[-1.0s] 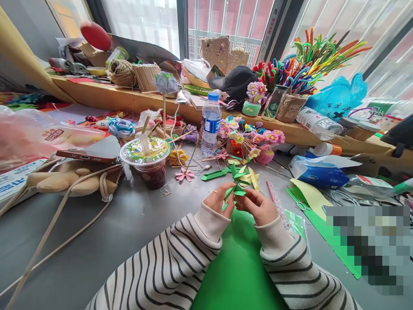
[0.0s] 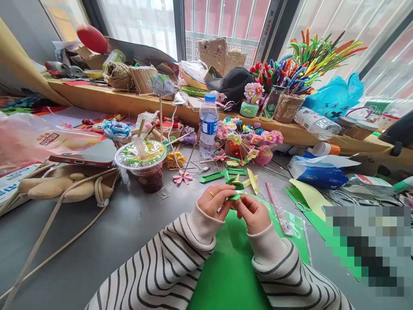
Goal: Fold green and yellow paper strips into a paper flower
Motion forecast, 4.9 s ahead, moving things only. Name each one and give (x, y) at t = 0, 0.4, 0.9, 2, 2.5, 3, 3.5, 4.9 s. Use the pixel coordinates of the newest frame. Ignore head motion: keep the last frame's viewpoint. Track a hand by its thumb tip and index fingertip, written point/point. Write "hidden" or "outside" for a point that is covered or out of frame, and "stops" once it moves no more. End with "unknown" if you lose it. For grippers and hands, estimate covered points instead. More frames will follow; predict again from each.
left hand: (230, 198)/(236, 194) (227, 195)/(235, 193) (231, 198)/(235, 191) (231, 198)/(229, 185) (235, 204)/(230, 188) (238, 207)/(232, 194) (238, 204)/(231, 195) (236, 200)/(231, 190)
right hand: (234, 198)/(233, 204) (231, 201)/(230, 205) (234, 199)/(232, 203) (239, 198)/(241, 193) (242, 197)/(241, 198) (236, 200)/(237, 201) (236, 200)/(237, 199) (240, 198)/(240, 196)

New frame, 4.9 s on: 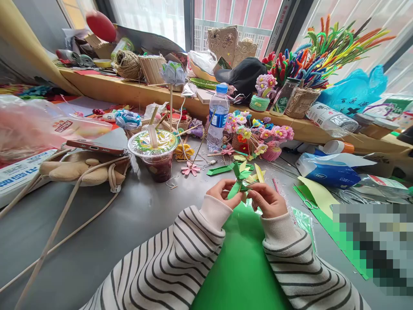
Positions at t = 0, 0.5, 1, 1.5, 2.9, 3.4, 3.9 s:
left hand: (244, 193)/(239, 183) (242, 190)/(239, 179) (238, 191)/(243, 191) (236, 190)/(243, 190) (239, 183)/(237, 186) (240, 187)/(236, 184) (241, 186)/(228, 183)

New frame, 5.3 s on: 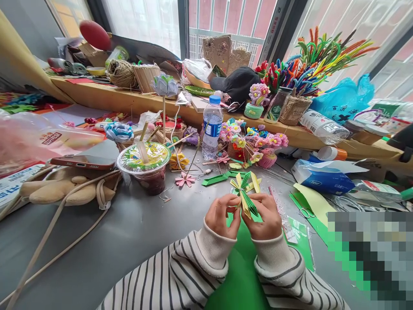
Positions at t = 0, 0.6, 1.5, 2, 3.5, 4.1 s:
green and yellow folded paper flower: (243, 195) (238, 196) (237, 198) (238, 198) (238, 201) (239, 211)
left hand: (238, 209)/(236, 198) (233, 200)/(223, 192) (234, 200)/(222, 192) (237, 202)/(223, 195) (237, 208)/(241, 197) (242, 214)/(236, 195)
right hand: (242, 208)/(240, 202) (240, 205)/(241, 204) (239, 204)/(243, 204) (242, 201)/(244, 204) (247, 209)/(247, 206) (252, 207)/(250, 199)

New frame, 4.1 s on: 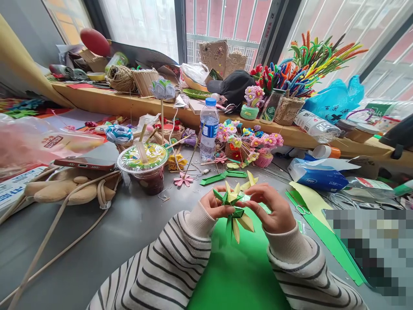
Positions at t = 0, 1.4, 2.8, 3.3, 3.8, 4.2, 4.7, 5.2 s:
green and yellow folded paper flower: (235, 208) (235, 210) (233, 205) (232, 203) (228, 200) (230, 202) (230, 202) (231, 206)
left hand: (237, 209)/(232, 192) (241, 217)/(234, 196) (235, 201)/(233, 192) (236, 202)/(234, 193) (230, 197)/(227, 190) (231, 200)/(227, 191) (231, 199)/(225, 191) (234, 203)/(227, 193)
right hand: (247, 203)/(245, 195) (238, 207)/(240, 208) (248, 201)/(247, 201) (248, 203)/(246, 200) (239, 212)/(235, 197) (240, 209)/(237, 200) (239, 209)/(239, 201) (243, 211)/(240, 204)

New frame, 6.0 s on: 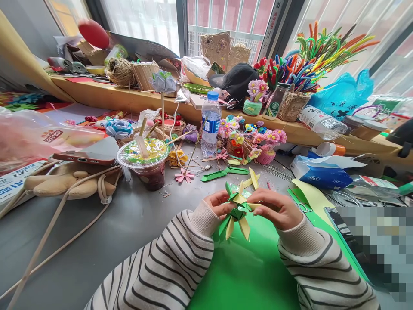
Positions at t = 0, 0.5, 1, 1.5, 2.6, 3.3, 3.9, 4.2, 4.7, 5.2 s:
green and yellow folded paper flower: (237, 208) (238, 208) (235, 204) (233, 191) (233, 191) (236, 189) (239, 188) (240, 187) (238, 187) (240, 190)
left hand: (239, 206)/(239, 197) (242, 207)/(241, 200) (235, 198)/(236, 192) (239, 200)/(229, 191) (235, 198)/(227, 189) (236, 201)/(227, 190) (237, 203)/(233, 194) (237, 200)/(231, 192) stops
right hand: (253, 212)/(245, 207) (247, 208)/(245, 209) (244, 203)/(245, 203) (242, 199)/(243, 202) (237, 205)/(236, 206) (240, 202)/(240, 195) (241, 202)/(238, 196) (243, 199)/(239, 195) (243, 197)/(244, 196) (241, 199)/(244, 197)

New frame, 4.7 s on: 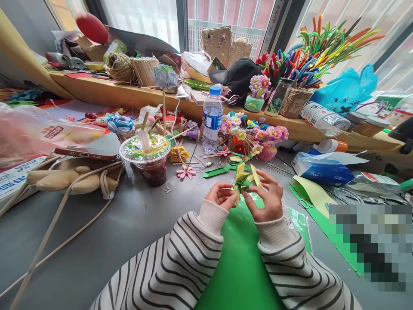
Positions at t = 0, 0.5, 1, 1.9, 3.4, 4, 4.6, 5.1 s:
green and yellow folded paper flower: (241, 183) (242, 186) (241, 187) (239, 188) (247, 196) (245, 202) (243, 201) (241, 203)
left hand: (240, 195)/(233, 187) (242, 196)/(233, 189) (243, 198)/(235, 191) (235, 198)/(236, 192) (236, 204)/(251, 195) (246, 224)/(244, 188) (249, 221)/(243, 195) (246, 221)/(242, 196)
right hand: (245, 193)/(246, 192) (243, 195)/(246, 193) (245, 193)/(249, 194) (241, 196)/(244, 194) (254, 188)/(254, 173) (257, 194)/(264, 188) (253, 196)/(258, 190) (251, 197)/(256, 190)

